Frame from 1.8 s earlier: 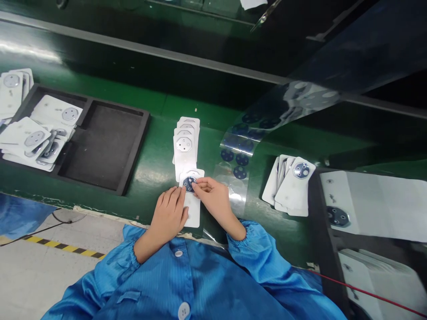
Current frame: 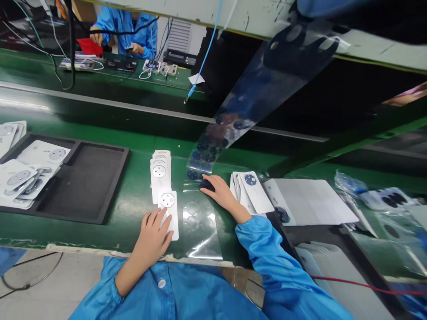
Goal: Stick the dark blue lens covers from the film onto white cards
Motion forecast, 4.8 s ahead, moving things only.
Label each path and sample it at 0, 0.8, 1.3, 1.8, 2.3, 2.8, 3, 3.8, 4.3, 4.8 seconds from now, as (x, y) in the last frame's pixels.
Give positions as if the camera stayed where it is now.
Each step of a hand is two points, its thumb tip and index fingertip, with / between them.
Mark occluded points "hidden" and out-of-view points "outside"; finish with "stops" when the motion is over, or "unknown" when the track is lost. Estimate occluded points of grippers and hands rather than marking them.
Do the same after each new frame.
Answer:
dark blue lens cover: (207, 185) (171, 199) (167, 199) stops
left hand: (170, 230)/(172, 218) (171, 231)/(172, 218) (172, 231)/(172, 218) (172, 231)/(172, 218) (172, 230)/(172, 218) (172, 231)/(173, 217) (172, 230)/(173, 217) (172, 231)/(173, 216) (173, 232)/(170, 209) (174, 228)/(169, 206)
right hand: (202, 189)/(201, 177) (172, 200)/(176, 197) (166, 198)/(171, 193) (166, 199)/(171, 196) (168, 199)/(171, 196) (167, 198)/(171, 196) (167, 198)/(171, 196) (167, 199)/(167, 196) (169, 196)/(174, 198) (172, 192)/(172, 191)

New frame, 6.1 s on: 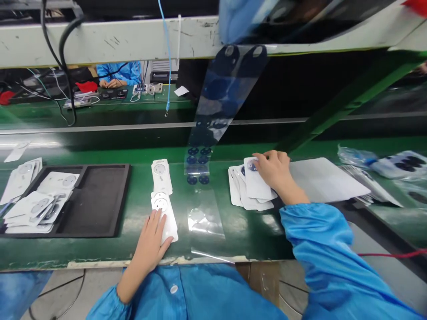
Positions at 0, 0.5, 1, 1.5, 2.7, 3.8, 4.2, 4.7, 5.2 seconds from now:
white card: (165, 219) (177, 229) stops
dark blue lens cover: hidden (191, 177) (197, 181) (203, 185) (173, 216) stops
left hand: (170, 236)/(167, 217) (174, 234)/(177, 220) (183, 230)/(174, 199) (186, 233)/(173, 203) (171, 230)/(172, 227) (171, 229)/(171, 225) (171, 228)/(171, 225) (171, 228)/(171, 221) (170, 227)/(172, 216)

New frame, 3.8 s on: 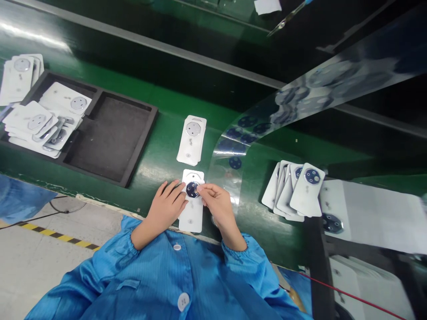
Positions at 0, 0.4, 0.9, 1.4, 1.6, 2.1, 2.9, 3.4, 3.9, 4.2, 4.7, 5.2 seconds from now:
white card: (191, 202) (192, 201) (192, 201) (192, 201) (191, 200) (191, 200) (308, 192) (305, 191) stops
white card: (191, 140) (191, 140) (191, 140) (191, 140) (191, 140) (191, 140) (174, 154) (170, 178) (169, 183) (169, 187) stops
dark blue lens cover: (192, 189) (193, 189) (193, 188) (193, 186) (193, 186) (194, 186) (261, 182) (310, 180) stops
dark blue lens cover: hidden hidden hidden hidden hidden hidden hidden (245, 159) (242, 166) (245, 170) (250, 177) (194, 187)
clear film strip with lens covers: (242, 133) (242, 133) (242, 133) (242, 133) (242, 133) (242, 133) (242, 133) (249, 131) (249, 133) (248, 138) (253, 136) (254, 136)
left hand: (185, 200)/(186, 196) (186, 200)/(186, 196) (185, 200)/(187, 192) (184, 198)/(190, 188) (184, 197)/(189, 187) (184, 199)/(189, 187) (176, 182)/(177, 168) (186, 210)/(187, 193) (191, 211)/(193, 190) (192, 213)/(192, 192) (193, 210)/(192, 189) (192, 189)/(188, 191)
right hand: (197, 187)/(197, 190) (197, 187)/(197, 190) (197, 187)/(197, 189) (202, 183)/(204, 190) (199, 180)/(204, 180) (196, 181)/(201, 180) (314, 167)/(320, 161) (239, 160)/(240, 150) (238, 166)/(236, 152) (240, 168)/(239, 166) (249, 169)/(255, 178) (202, 185)/(203, 189)

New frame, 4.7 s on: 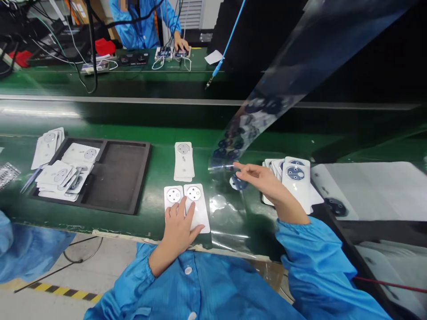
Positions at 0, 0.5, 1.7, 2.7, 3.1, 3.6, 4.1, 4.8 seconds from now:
dark blue lens cover: (238, 181) (193, 200) (195, 193) stops
left hand: (201, 224)/(194, 205) (191, 203)/(189, 206) (189, 210)/(193, 203) (189, 209)/(192, 202) (190, 209)/(192, 202) (190, 209)/(192, 202) (194, 209)/(190, 193) (194, 209)/(187, 194)
right hand: (234, 175)/(244, 181) (197, 196)/(201, 201) (198, 191)/(197, 189) (197, 190)/(196, 189) (197, 191)/(196, 189) (198, 191)/(196, 189) (198, 190)/(199, 186) (196, 188)/(198, 176)

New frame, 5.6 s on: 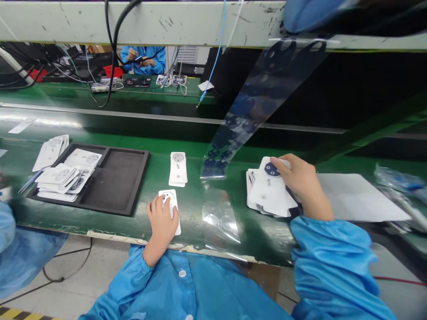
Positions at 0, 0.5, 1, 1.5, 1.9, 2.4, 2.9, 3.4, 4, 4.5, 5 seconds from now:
white card: (268, 182) (274, 192) stops
dark blue lens cover: (272, 169) (274, 179) stops
dark blue lens cover: hidden hidden (208, 170) (205, 173) (207, 174) (216, 176) (178, 201) (179, 201) (177, 195) (168, 199) (169, 200)
clear film strip with lens covers: (218, 157) (218, 157) (212, 148) (212, 150) (213, 153) stops
left hand: (173, 207)/(171, 199) (174, 208)/(173, 197) (173, 207)/(175, 201) (173, 207)/(176, 201) (173, 207)/(176, 201) (175, 208)/(176, 201) (180, 207)/(175, 197) (176, 205)/(178, 198) (166, 212)/(170, 204) (171, 224)/(176, 215) (171, 224)/(175, 215)
right hand: (269, 161)/(273, 165) (243, 169)/(239, 163) (208, 173)/(208, 160) (202, 175)/(201, 169) (202, 175)/(204, 171) (210, 171)/(213, 178) (181, 197)/(184, 200) (183, 199)/(186, 202) (181, 194)/(182, 191) (171, 197)/(174, 197) (172, 199)/(174, 199)

